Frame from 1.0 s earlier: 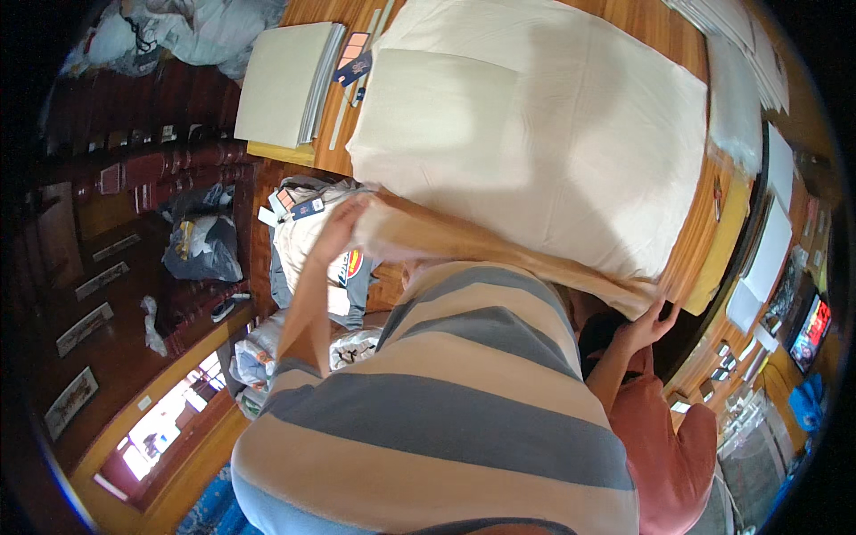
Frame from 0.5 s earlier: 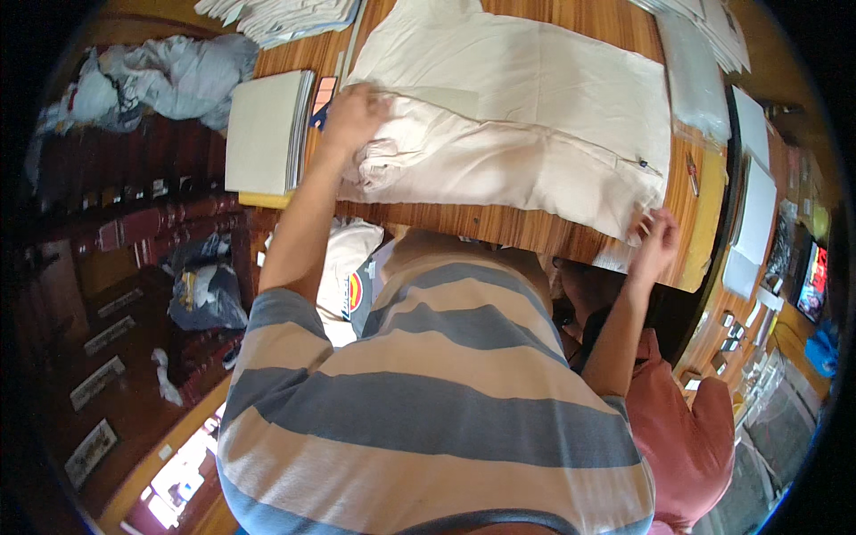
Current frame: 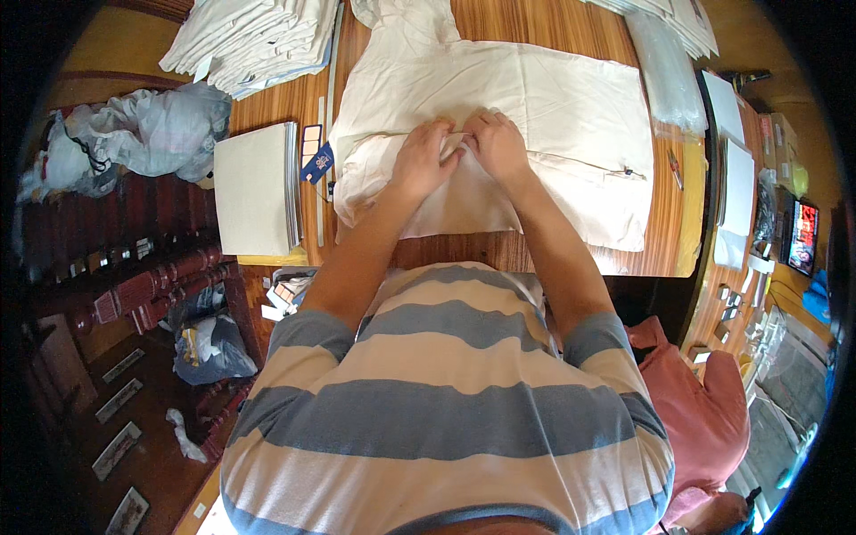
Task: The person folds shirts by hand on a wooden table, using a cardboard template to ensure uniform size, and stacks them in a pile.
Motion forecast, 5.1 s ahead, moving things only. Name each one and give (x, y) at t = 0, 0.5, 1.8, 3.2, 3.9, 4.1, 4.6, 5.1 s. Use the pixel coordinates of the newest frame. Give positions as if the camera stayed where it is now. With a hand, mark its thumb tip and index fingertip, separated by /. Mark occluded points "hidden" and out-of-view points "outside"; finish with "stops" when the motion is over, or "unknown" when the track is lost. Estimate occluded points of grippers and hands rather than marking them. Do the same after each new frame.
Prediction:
cream long-sleeved shirt: (488, 140) (504, 139) (473, 143) (481, 154) (465, 157) (478, 145) (490, 151) (505, 152)
left hand: (454, 148)/(450, 129) (457, 142)/(449, 131) (410, 223)/(395, 184) (343, 231)/(343, 200) (370, 233)/(359, 192) (366, 231)/(361, 190) (344, 243)/(352, 205) (331, 240)/(347, 203)
right hand: (464, 141)/(470, 130) (637, 179)/(641, 180) (515, 198)/(519, 173) (627, 213)/(647, 202) (434, 20)/(449, 7) (456, 38)/(458, 26) (594, 209)/(599, 200) (591, 227)/(604, 207)

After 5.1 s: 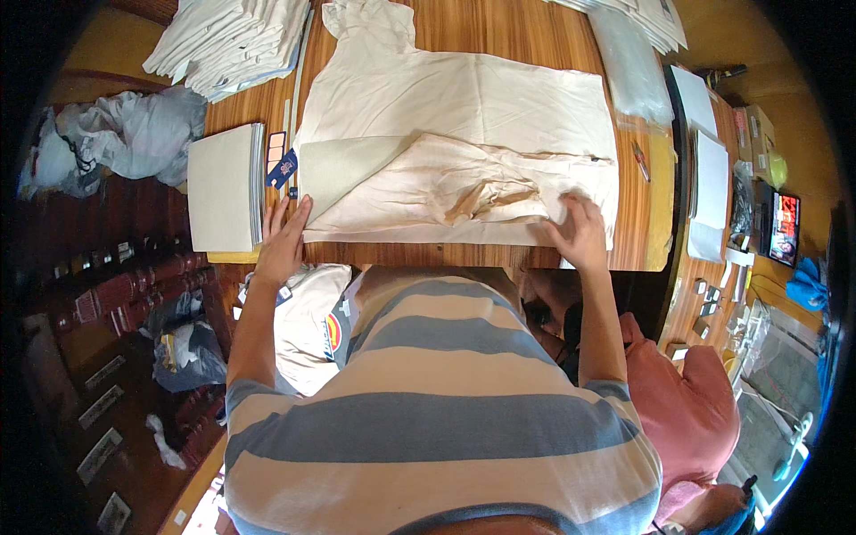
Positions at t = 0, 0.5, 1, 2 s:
cream long-sleeved shirt: (461, 147) (457, 151) (448, 149) (464, 202)
left hand: (295, 236)/(310, 199) (295, 248)/(306, 207) (327, 101)/(305, 103) (366, 207)/(373, 179)
right hand: (553, 220)/(566, 200) (575, 243)/(593, 217) (582, 112)/(592, 105) (611, 252)/(604, 233)

